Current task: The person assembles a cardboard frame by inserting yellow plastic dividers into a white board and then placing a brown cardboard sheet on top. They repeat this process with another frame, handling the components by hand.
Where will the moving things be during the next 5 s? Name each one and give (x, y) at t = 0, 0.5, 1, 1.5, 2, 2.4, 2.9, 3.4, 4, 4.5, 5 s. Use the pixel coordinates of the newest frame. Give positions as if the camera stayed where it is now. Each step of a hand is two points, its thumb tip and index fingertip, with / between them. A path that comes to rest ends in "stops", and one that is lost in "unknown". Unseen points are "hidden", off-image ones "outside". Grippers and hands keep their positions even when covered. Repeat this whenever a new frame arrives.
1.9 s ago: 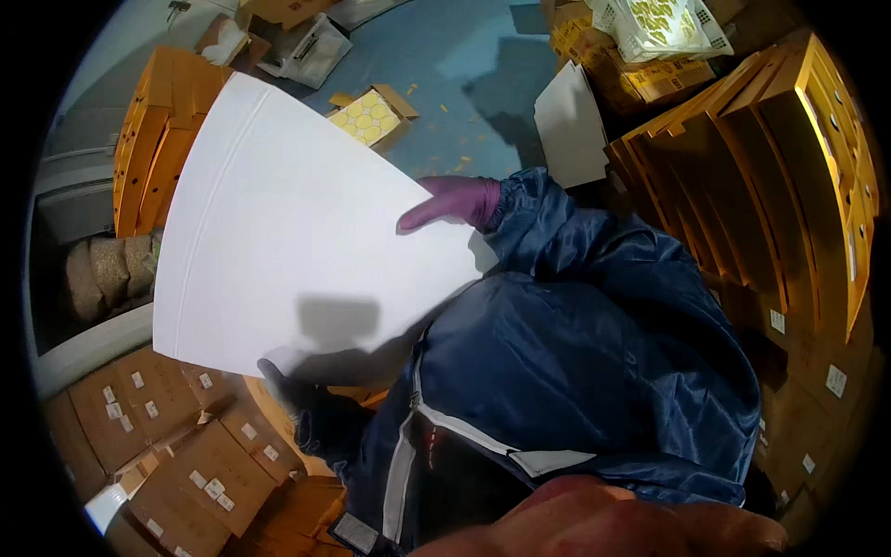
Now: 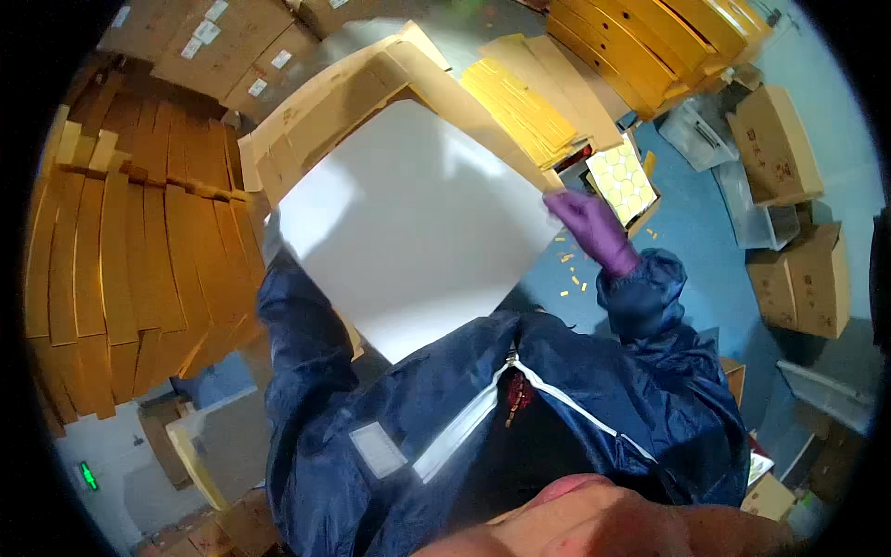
white foam sheet: (411, 223) (391, 193) (396, 188) (395, 202) (385, 198) (370, 184) (368, 167) (366, 160) (388, 145) (403, 194) (403, 194)
left hand: (272, 191)/(285, 185) (313, 160)/(326, 162) (310, 170)/(311, 173) (337, 208)/(327, 198) (391, 304)/(346, 271) (382, 288)/(338, 254) (381, 269)/(348, 251) (374, 265)/(353, 251) (377, 183)/(352, 169) (339, 237)/(329, 240) (352, 267)/(340, 268)
right hand: (536, 197)/(540, 191) (477, 148)/(484, 164) (481, 150)/(486, 159) (491, 156)/(497, 172) (476, 147)/(484, 164) (455, 178)/(482, 154) (482, 184)/(460, 151) (452, 174)/(450, 136) (412, 147)/(416, 117) (482, 195)/(498, 193) (554, 167)/(577, 151)

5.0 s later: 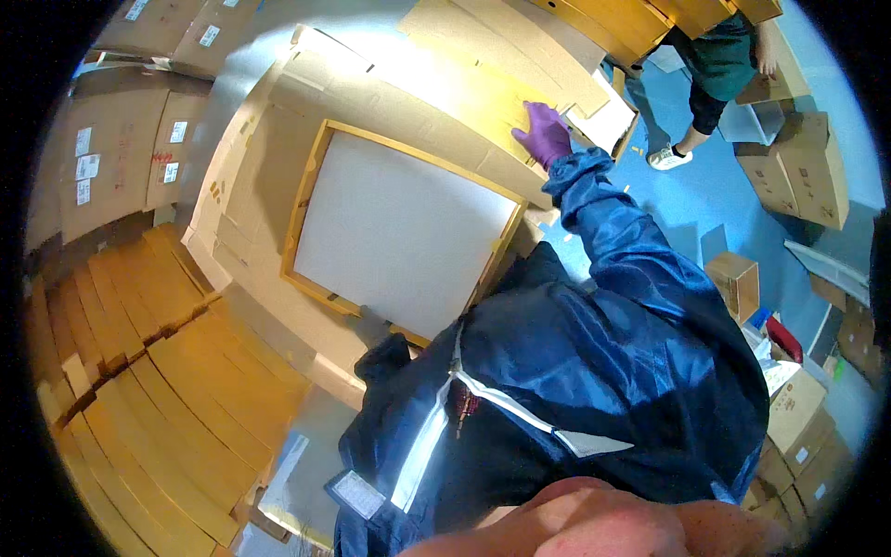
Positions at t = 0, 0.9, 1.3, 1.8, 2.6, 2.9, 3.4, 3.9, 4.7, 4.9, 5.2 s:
short yellow cardboard divider strip: hidden hidden hidden (548, 100) (736, 246) (723, 322) (730, 321) (682, 287) (682, 257) (672, 258) (701, 251)
short yellow cardboard divider strip: hidden hidden hidden (548, 100) (728, 248) (723, 322) (730, 321) (682, 287) (682, 257) (672, 258) (701, 251)
left hand: (363, 303)/(350, 307) (393, 267)/(359, 268) (413, 243)/(377, 237) (530, 108)/(530, 110) (705, 286)/(701, 277) (695, 352)/(704, 338) (696, 352)/(704, 333) (669, 309)/(661, 301) (651, 294)/(653, 262) (652, 284)/(653, 267) (640, 277)/(641, 265)
right hand: (511, 133)/(526, 108) (534, 115)/(538, 77) (534, 116)/(536, 76) (583, 159)/(576, 124) (726, 292)/(713, 264) (729, 338)/(711, 311) (717, 365)/(708, 347) (685, 314)/(699, 300) (692, 280)/(686, 266) (691, 275)/(685, 264) (702, 277)/(705, 269)

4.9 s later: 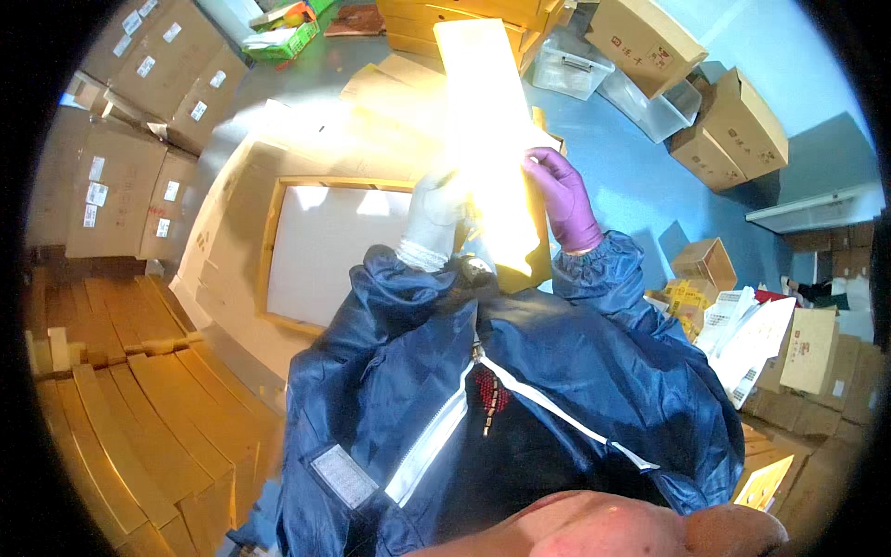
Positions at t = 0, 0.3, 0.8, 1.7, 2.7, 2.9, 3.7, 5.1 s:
white foam sheet: (330, 248) (330, 248) (330, 248) (330, 248) (352, 275) (346, 263) (339, 241) (339, 241)
yellow cardboard box tray: (334, 251) (334, 251) (334, 251) (334, 251) (353, 275) (346, 260) (343, 249) (343, 249)
long yellow cardboard divider strip: hidden hidden hidden hidden hidden hidden (401, 146) (534, 179)
short yellow cardboard divider strip: (491, 153) (526, 147) (469, 164) hidden hidden hidden hidden hidden
short yellow cardboard divider strip: (491, 153) (526, 147) (469, 164) hidden hidden hidden hidden hidden
left hand: (471, 168)/(478, 165) (453, 162)/(456, 158) (463, 190)/(473, 183) (423, 269)/(404, 254) (343, 348)/(331, 334) (381, 333)/(367, 327) (453, 164)/(454, 161) (503, 166)/(508, 151)
right hand: (526, 167)/(519, 163) (538, 166)/(544, 163) (468, 200)/(490, 163) (470, 122)/(473, 102) (465, 114)/(471, 92) (466, 111)/(470, 88) (472, 167)/(467, 139) (538, 139)/(527, 138)

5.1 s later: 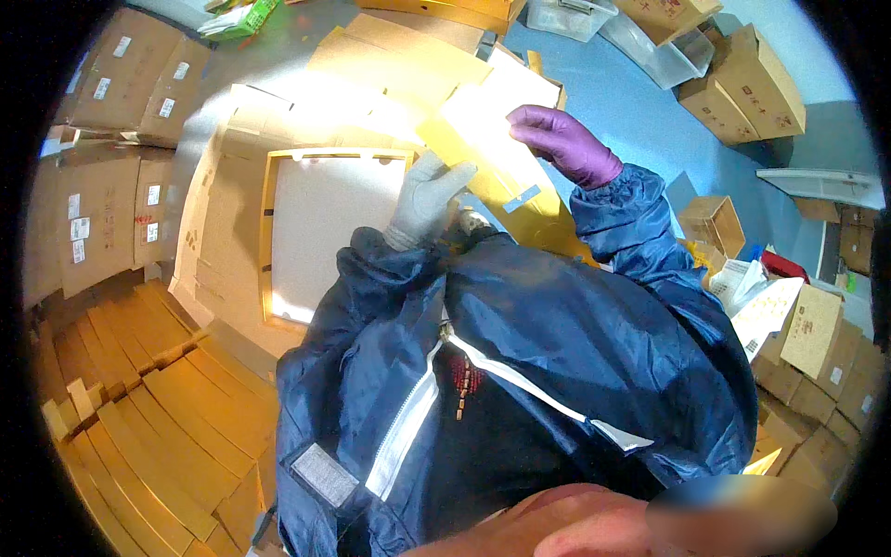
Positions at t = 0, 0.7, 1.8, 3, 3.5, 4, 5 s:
long yellow cardboard divider strip: (508, 181) (452, 114) (413, 104) (345, 228) (327, 264) (313, 258) (316, 242)
left hand: (470, 169)/(477, 146) (435, 146)/(435, 127) (413, 135)/(425, 106) (360, 237)/(343, 216) (343, 281)/(318, 261) (330, 288)/(287, 263) (332, 314)/(325, 315)
right hand: (512, 133)/(501, 130) (484, 101)/(473, 100) (454, 120)/(420, 115) (432, 170)/(417, 165) (395, 166)/(385, 160) (348, 203)/(348, 196) (331, 288)/(330, 282)

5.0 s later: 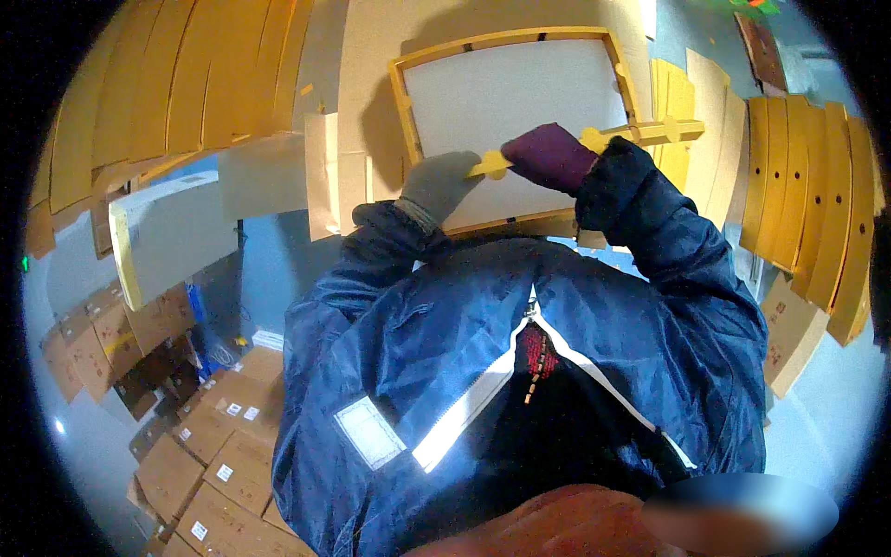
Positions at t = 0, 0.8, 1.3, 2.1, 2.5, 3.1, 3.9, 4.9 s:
white foam sheet: (515, 111) (515, 111) (515, 111) (515, 111) (515, 111) (515, 111) (542, 144) (683, 200)
yellow cardboard box tray: (515, 125) (515, 125) (515, 125) (515, 125) (515, 125) (515, 125) (547, 139) (670, 195)
long yellow cardboard divider strip: (571, 145) (570, 134) (567, 144) (609, 130) (620, 143) (649, 178) stops
short yellow cardboard divider strip: hidden hidden hidden hidden hidden hidden (706, 161) (679, 104)
short yellow cardboard divider strip: hidden hidden hidden hidden hidden hidden (704, 161) (665, 121)
left hand: (485, 177)/(474, 166) (475, 179)/(458, 172) (471, 185)/(453, 170) (655, 132)/(651, 121) (636, 132)/(632, 127) (648, 118)/(644, 85) (422, 131)/(406, 139) (599, 209)/(578, 188)
right hand: (515, 166)/(518, 160) (489, 159)/(486, 154) (477, 165)/(470, 160) (654, 167)/(664, 159) (647, 166)/(657, 156) (680, 170)/(704, 167) (721, 197)/(720, 177) (688, 141)/(707, 89)

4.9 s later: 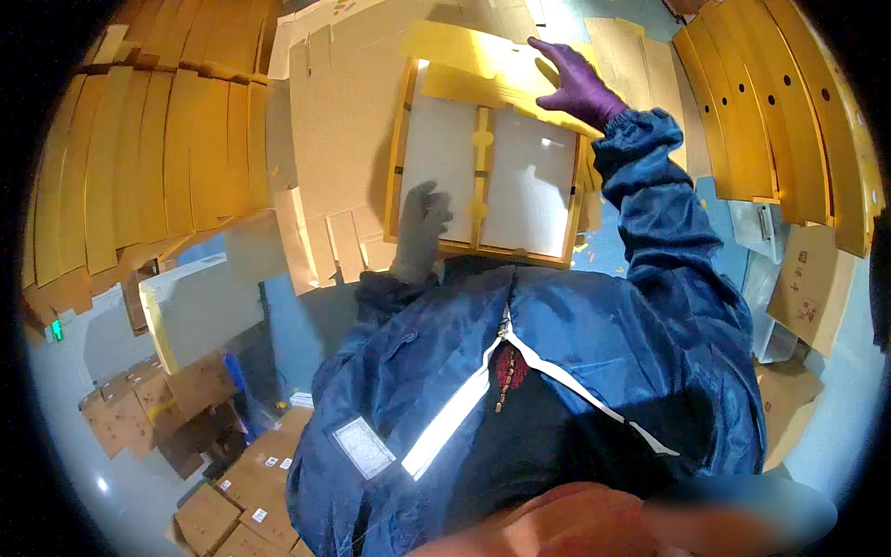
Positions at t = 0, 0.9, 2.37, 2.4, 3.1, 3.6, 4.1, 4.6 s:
short yellow cardboard divider strip: (508, 70) (549, 133) (529, 188) (529, 186) (515, 197) (527, 203) (508, 170) (514, 166)
left hand: (444, 197)/(436, 186) (511, 164)/(515, 163) (466, 201)/(456, 165) (461, 206)/(454, 176) (428, 211)/(426, 200) (445, 221)/(448, 209) (417, 182)/(399, 168) (422, 182)/(412, 179)
right hand: (541, 99)/(530, 39) (596, 96)/(582, 78) (523, 197)/(510, 170) (520, 202)/(502, 165) (567, 204)/(566, 198) (454, 224)/(452, 203) (443, 174)/(447, 169) (435, 178)/(437, 167)

